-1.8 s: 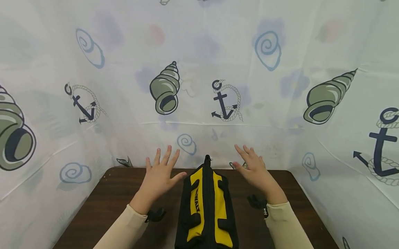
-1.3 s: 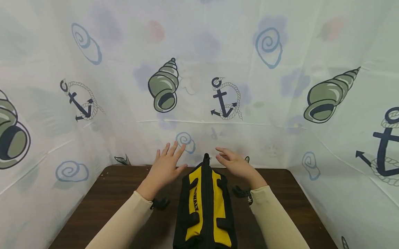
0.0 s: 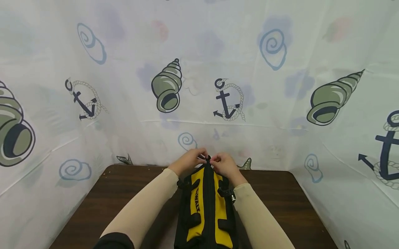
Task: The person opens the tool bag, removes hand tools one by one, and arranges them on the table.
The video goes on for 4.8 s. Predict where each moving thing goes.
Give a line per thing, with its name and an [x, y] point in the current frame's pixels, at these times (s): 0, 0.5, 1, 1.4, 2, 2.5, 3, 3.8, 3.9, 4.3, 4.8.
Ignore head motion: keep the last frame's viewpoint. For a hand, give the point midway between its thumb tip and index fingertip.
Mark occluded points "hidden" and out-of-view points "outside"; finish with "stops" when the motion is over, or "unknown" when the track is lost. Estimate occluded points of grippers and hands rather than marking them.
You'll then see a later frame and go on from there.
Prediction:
left hand: [202, 160] [202, 158] [202, 158] [202, 157] [201, 156] [201, 156] [203, 154] [203, 184] [197, 186] [186, 188] [187, 185]
right hand: [205, 162] [205, 164] [206, 175] [208, 189] [210, 219] outside [206, 241] [213, 209] [217, 203] [226, 201] [226, 196]

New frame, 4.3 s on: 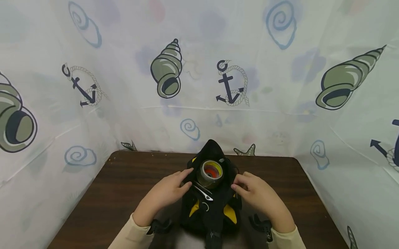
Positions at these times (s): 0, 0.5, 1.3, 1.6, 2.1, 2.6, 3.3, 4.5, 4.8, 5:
thin white tape roll with yellow core: [212, 170] [212, 170] [212, 170] [212, 170] [212, 170] [212, 170] [212, 170] [208, 169] [209, 162] [213, 161]
left hand: [188, 176] [188, 172] [172, 168] [177, 167] [180, 168] [181, 169] stops
right hand: [227, 189] [228, 183] [244, 175] [241, 175] [234, 174] [216, 166] [196, 159] [202, 168] [203, 161] [206, 158]

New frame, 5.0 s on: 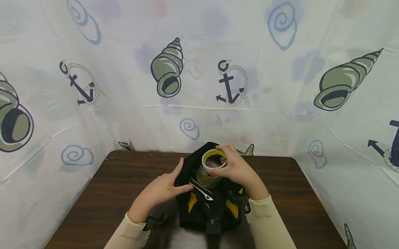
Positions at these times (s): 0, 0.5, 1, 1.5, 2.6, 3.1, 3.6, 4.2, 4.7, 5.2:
thin white tape roll with yellow core: [214, 160] [226, 158] [252, 154] [272, 154] [268, 170] [267, 168] stops
right hand: [207, 158] [221, 159] [249, 155] [268, 154] [264, 169] [266, 170] [265, 170] [266, 169] [267, 165] [265, 157]

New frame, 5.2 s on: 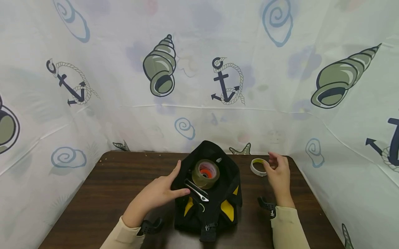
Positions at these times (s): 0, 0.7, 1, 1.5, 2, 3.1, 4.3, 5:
wide clear packing tape roll: [206, 174] [206, 174] [206, 174] [206, 174] [206, 174] [203, 174] [205, 164] [221, 152]
right hand: [261, 157] [254, 150] [238, 153] [207, 159] [195, 165] [196, 172] [198, 161] [215, 150]

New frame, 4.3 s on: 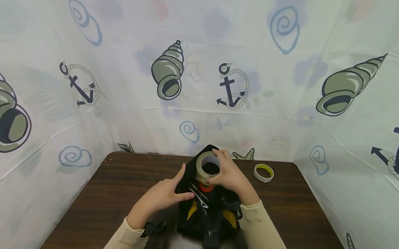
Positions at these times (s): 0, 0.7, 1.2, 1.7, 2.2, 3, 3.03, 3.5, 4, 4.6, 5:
thin white tape roll with yellow core: [264, 173] [264, 173] [264, 173] [264, 173] [264, 173] [264, 173] [264, 173] [264, 173] [260, 171] [250, 171] [248, 169]
wide clear packing tape roll: [209, 167] [226, 156] [249, 151] [275, 153] [290, 160] [292, 172] [291, 173] [288, 175] [283, 172] [272, 170] [270, 170]
right hand: [203, 164] [220, 154] [243, 150] [269, 151] [285, 156] [288, 168] [288, 168] [285, 174] [279, 172] [270, 171] [270, 171]

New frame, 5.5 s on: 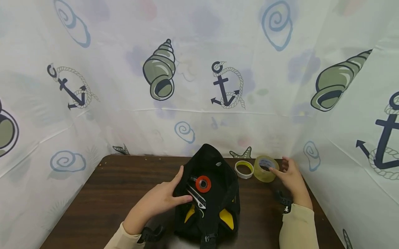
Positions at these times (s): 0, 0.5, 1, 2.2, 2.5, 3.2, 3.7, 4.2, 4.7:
small orange tape spool: [203, 184] [203, 184] [203, 184] [203, 184] [203, 184] [202, 186] [203, 189] [201, 186] [206, 174]
right hand: [271, 162] [262, 154] [249, 156] [195, 177] [193, 179] [194, 187] [197, 188] [196, 181] [201, 171]

